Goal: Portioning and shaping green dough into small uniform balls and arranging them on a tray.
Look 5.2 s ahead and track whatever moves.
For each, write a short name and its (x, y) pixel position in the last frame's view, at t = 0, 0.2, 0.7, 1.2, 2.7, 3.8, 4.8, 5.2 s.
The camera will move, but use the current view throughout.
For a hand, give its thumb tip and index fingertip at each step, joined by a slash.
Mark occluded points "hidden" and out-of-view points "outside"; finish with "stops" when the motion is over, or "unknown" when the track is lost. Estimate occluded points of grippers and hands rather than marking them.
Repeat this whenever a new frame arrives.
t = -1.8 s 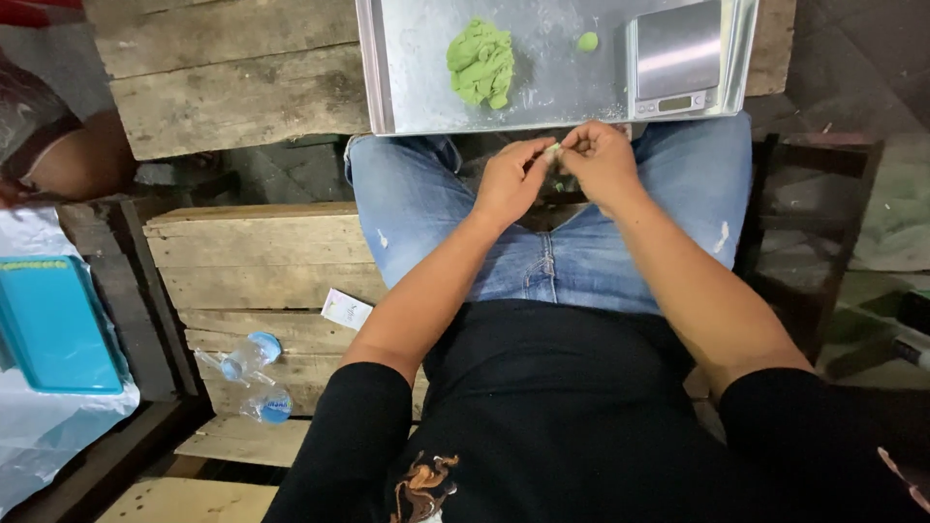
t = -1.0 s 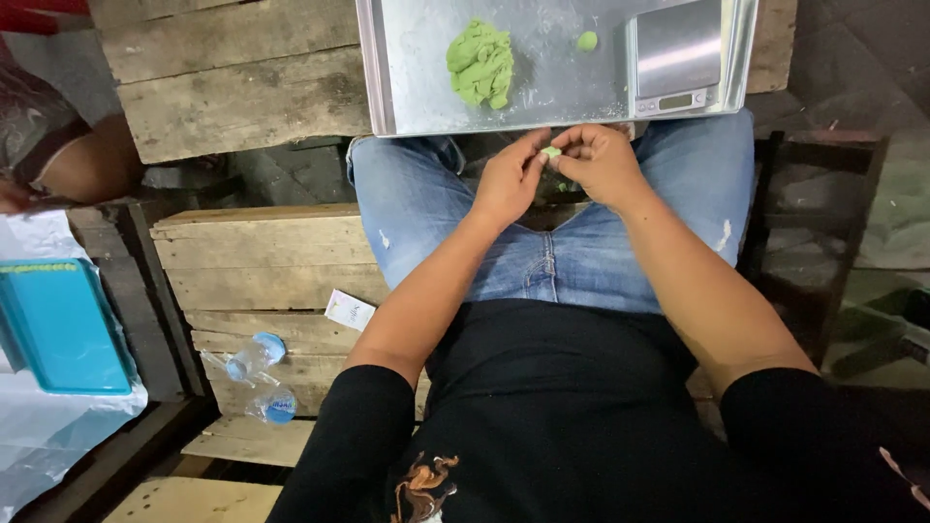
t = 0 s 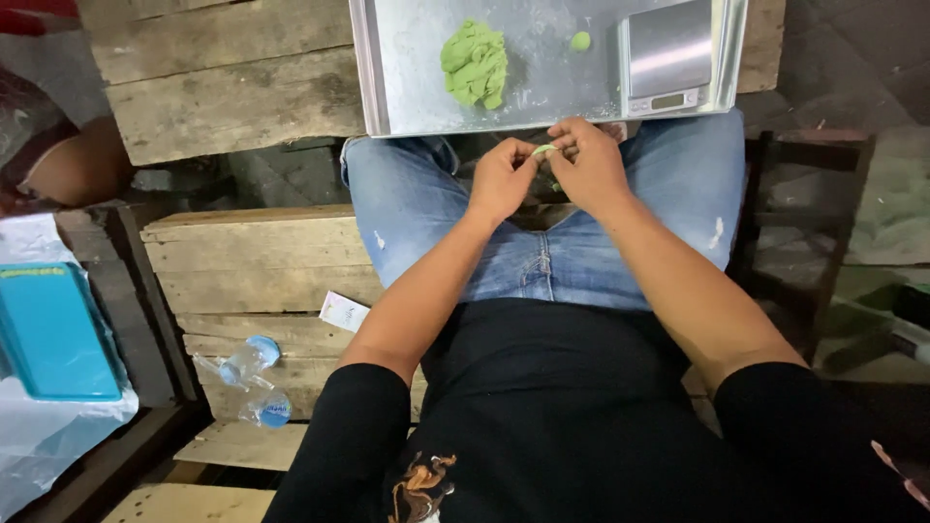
right hand: (552, 150)/(553, 134) (558, 153)/(553, 141) (548, 166)/(548, 145) (548, 158)/(546, 146) (551, 152)/(556, 142) (548, 154)/(538, 150) (550, 156)/(554, 132) (553, 162)/(554, 149)

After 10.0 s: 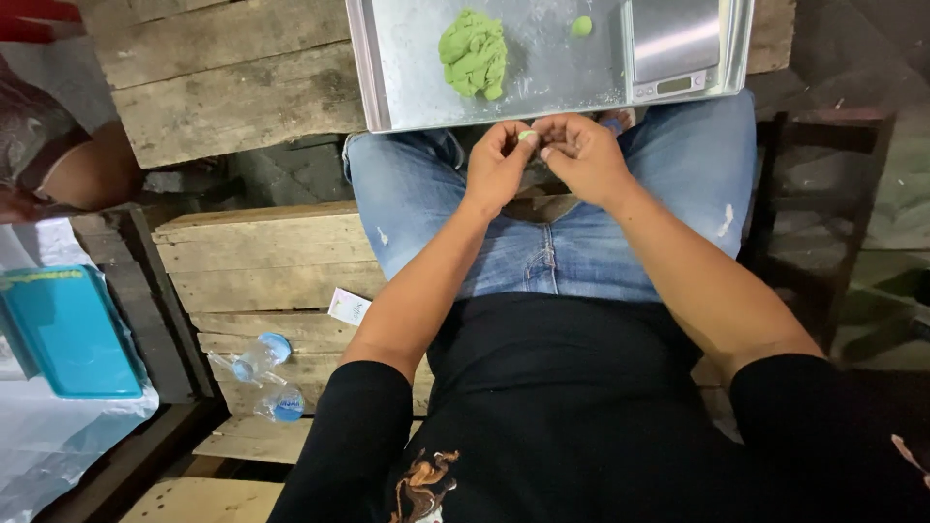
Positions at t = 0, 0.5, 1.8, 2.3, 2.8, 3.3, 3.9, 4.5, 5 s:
small piece of green dough: (526, 135) (538, 135) (526, 139) (541, 147) (544, 142) (552, 140) (530, 139) (539, 137) (550, 138)
left hand: (529, 136)/(532, 134) (535, 137)/(539, 130) (531, 141)/(532, 131) (532, 142)/(533, 136) stops
right hand: (543, 149)/(537, 129) (550, 144)/(546, 128) (541, 152)/(531, 132) (542, 149)/(540, 135) (547, 146)/(543, 122) (564, 137)/(569, 116) (554, 146)/(544, 127) (544, 145)/(543, 133) (559, 142)/(560, 133)

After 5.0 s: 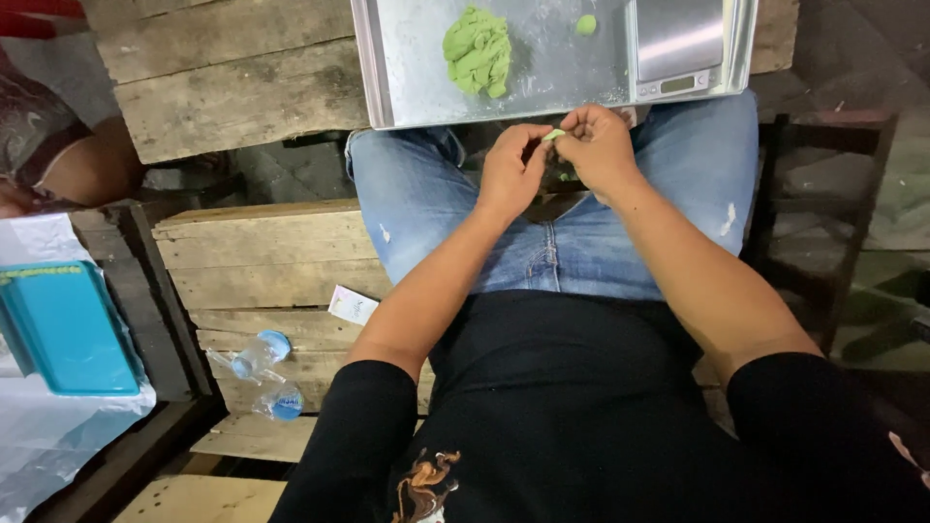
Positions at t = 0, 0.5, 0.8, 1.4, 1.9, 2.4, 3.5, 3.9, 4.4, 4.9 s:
left hand: (543, 139)/(549, 126) (549, 145)/(550, 129) (541, 136)/(550, 128) (543, 144)/(550, 131) (549, 144)/(550, 132) (536, 134)/(538, 131) (540, 142)/(536, 129) (529, 133)/(530, 133) (542, 139)/(546, 127) (546, 150)/(536, 128)
right hand: (563, 138)/(564, 129) (558, 132)/(561, 137) (550, 146)/(555, 129) (552, 143)/(553, 132) (567, 129)/(556, 121) (546, 150)/(545, 123) (560, 140)/(546, 126) (547, 141)/(545, 126) (561, 138)/(564, 119) (560, 140)/(544, 128)

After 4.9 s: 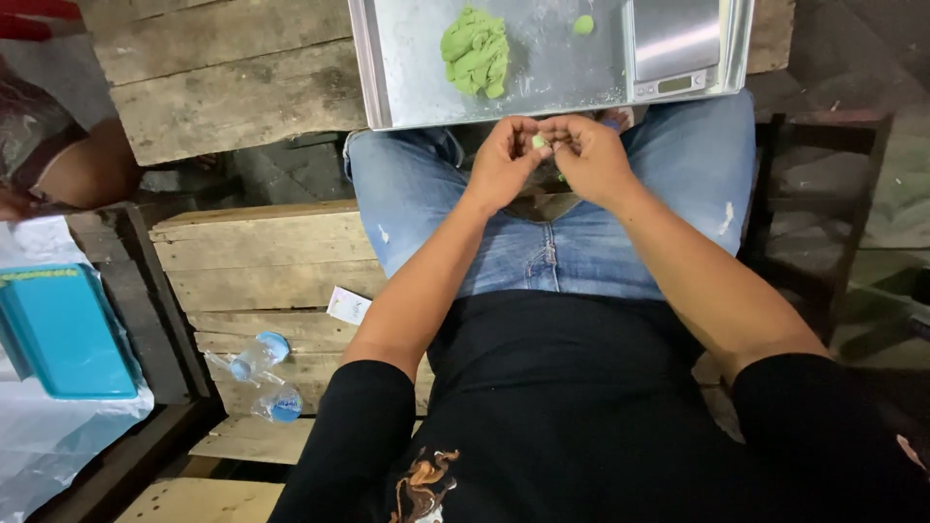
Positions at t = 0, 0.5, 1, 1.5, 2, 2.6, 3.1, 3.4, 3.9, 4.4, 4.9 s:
small piece of green dough: (539, 141) (538, 134) (555, 130) (542, 138) (542, 135) (548, 138) (531, 132) (543, 137) (553, 139) (531, 130) (545, 137)
left hand: (545, 150)/(535, 128) (540, 140)/(537, 128) (543, 141)/(549, 131) (545, 146)/(541, 131) (542, 141)/(541, 127) (547, 146)/(543, 137) (533, 135)/(534, 128) (542, 143)/(542, 133) (544, 147)/(545, 139) (537, 134)/(535, 129) (544, 144)/(544, 132)
right hand: (559, 140)/(544, 128) (550, 139)/(545, 125) (566, 131)/(564, 119) (565, 140)/(550, 130) (555, 139)/(548, 129) (564, 141)/(555, 133) (541, 145)/(538, 125) (551, 142)/(543, 127) (562, 139)/(558, 130) (550, 143)/(545, 120) (551, 145)/(550, 125)

